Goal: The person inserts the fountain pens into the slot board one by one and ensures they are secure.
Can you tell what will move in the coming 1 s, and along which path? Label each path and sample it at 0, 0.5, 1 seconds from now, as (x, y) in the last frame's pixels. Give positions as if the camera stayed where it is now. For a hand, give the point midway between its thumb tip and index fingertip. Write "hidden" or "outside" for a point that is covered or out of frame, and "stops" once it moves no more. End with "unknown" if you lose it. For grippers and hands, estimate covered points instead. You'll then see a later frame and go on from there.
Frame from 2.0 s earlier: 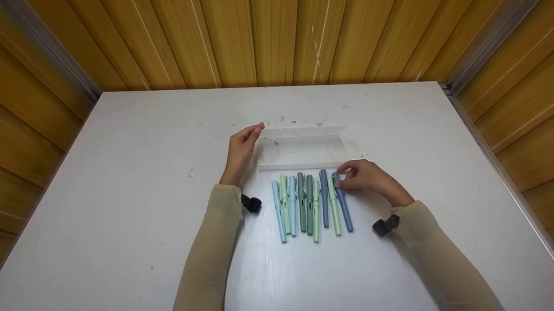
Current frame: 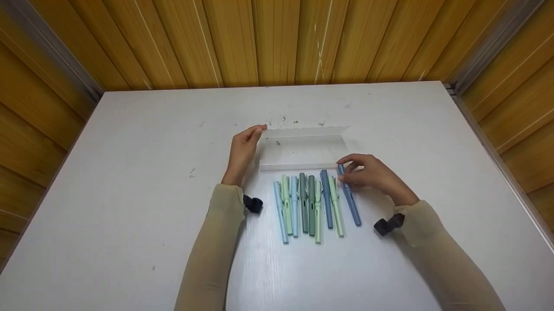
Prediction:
dark blue fountain pen: (349, 195) (349, 188) (349, 175)
right hand: (342, 175) (344, 168) (347, 154)

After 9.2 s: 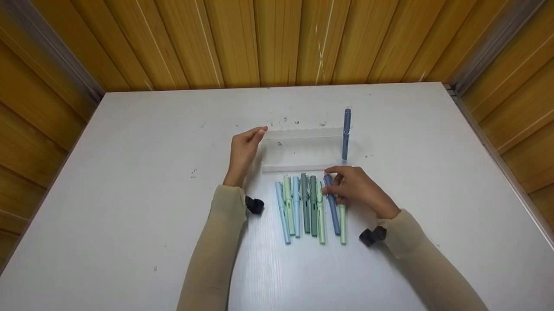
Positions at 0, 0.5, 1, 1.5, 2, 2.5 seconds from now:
dark blue fountain pen: (332, 204) (334, 205) (333, 202) (331, 197) (330, 194) (329, 182)
right hand: (328, 186) (330, 187) (329, 180) (329, 176) (328, 172) (330, 161)

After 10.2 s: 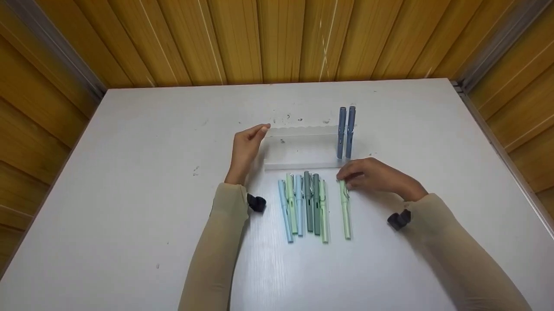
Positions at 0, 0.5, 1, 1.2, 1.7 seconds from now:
light green fountain pen: (345, 208) (341, 209) (335, 207) stops

